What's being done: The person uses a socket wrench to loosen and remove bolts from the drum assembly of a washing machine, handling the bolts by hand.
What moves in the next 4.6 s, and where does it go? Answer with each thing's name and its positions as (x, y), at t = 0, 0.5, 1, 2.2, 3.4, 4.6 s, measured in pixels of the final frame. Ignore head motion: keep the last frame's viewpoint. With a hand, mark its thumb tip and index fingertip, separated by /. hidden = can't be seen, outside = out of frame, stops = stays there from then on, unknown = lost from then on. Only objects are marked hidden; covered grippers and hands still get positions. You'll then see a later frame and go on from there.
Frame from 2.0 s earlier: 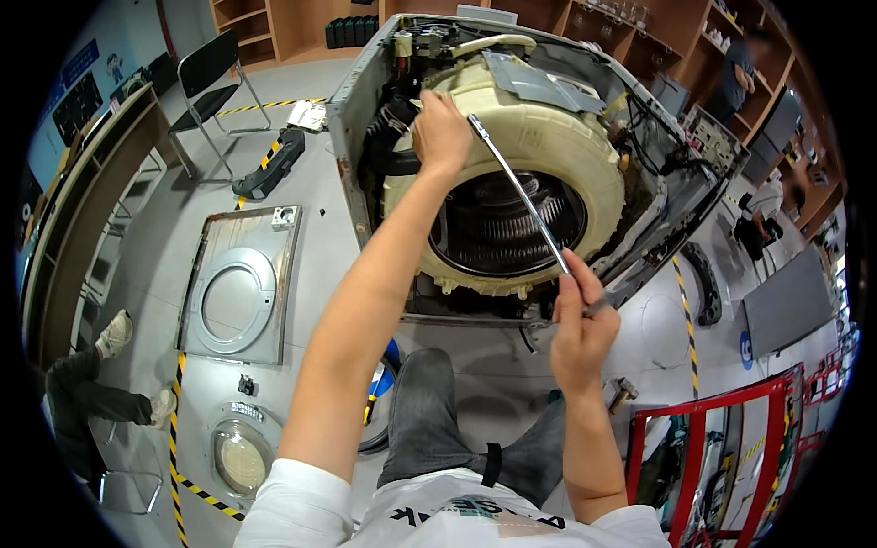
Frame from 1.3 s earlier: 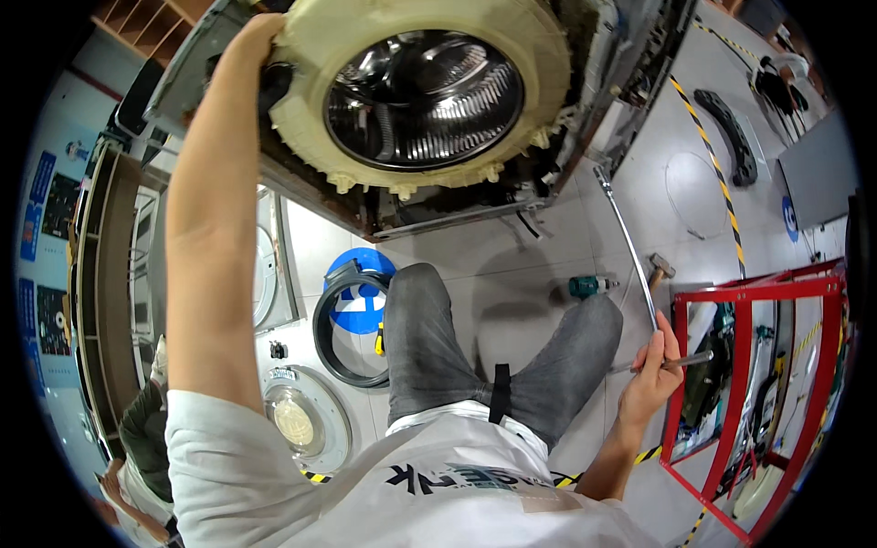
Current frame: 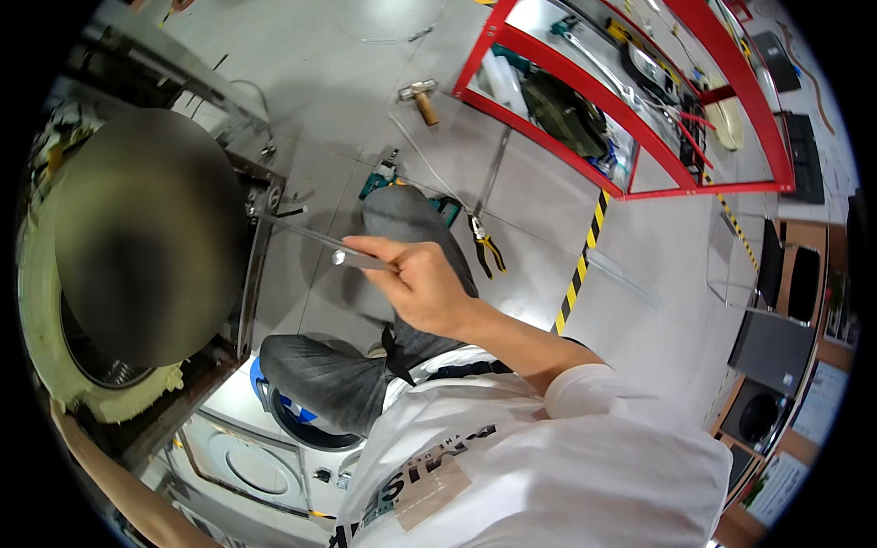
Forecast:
T-handle socket wrench: (315, 237) (326, 230) (299, 237) hidden (296, 253) hidden
right hand: (370, 268)/(354, 238) (393, 248)/(380, 232) (386, 236)/(373, 224) unknown

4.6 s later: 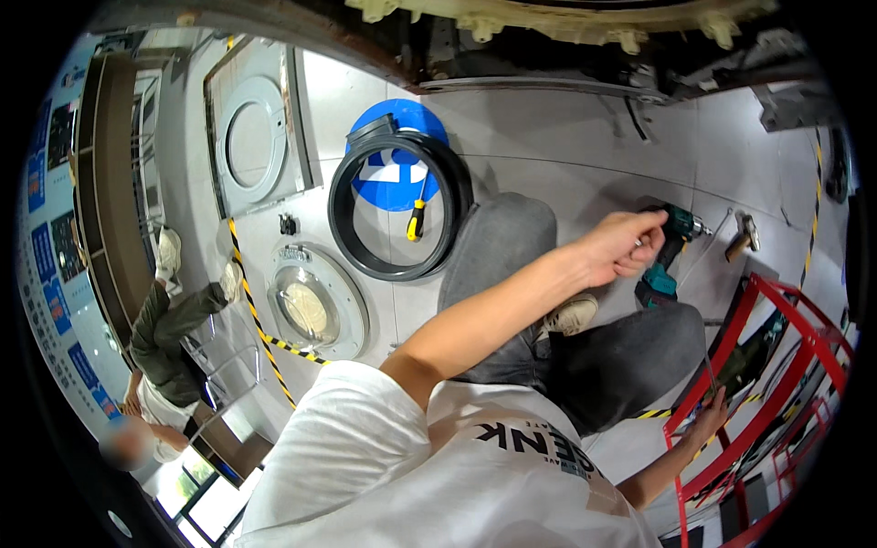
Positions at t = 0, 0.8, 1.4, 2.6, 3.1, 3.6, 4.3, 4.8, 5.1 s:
teal cordless impact wrench: (669, 252) (669, 252) (669, 252) (683, 272) hidden hidden hidden hidden hidden
left hand: (660, 213)/(651, 244) (450, 228)/(430, 235) (427, 245)/(406, 248) (432, 242)/(416, 231) (315, 275)/(311, 274) (317, 374)/(300, 376) (305, 413)/(290, 418) (319, 459)/(312, 465) (312, 475)/(311, 481)
right hand: (724, 388)/(717, 383) (660, 393)/(651, 391) (645, 380)/(639, 377) (648, 259)/(679, 258) (721, 470)/(760, 459) unknown

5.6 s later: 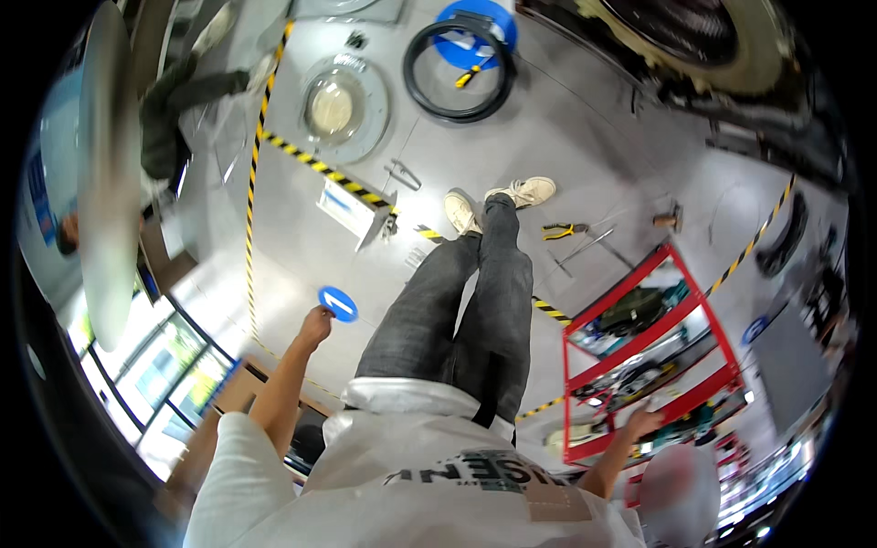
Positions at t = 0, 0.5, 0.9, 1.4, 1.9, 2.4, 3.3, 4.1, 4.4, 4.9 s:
left hand: (329, 314)/(332, 318) (411, 363)/(423, 372) (379, 311)/(388, 323) (324, 228)/(328, 243) (231, 118)/(233, 138) outside unknown
right hand: (652, 399)/(662, 412) (616, 324)/(616, 325) (627, 233)/(629, 231) (618, 149)/(618, 158) (536, 199)/(538, 199) (507, 31)/(507, 47) outside outside unknown

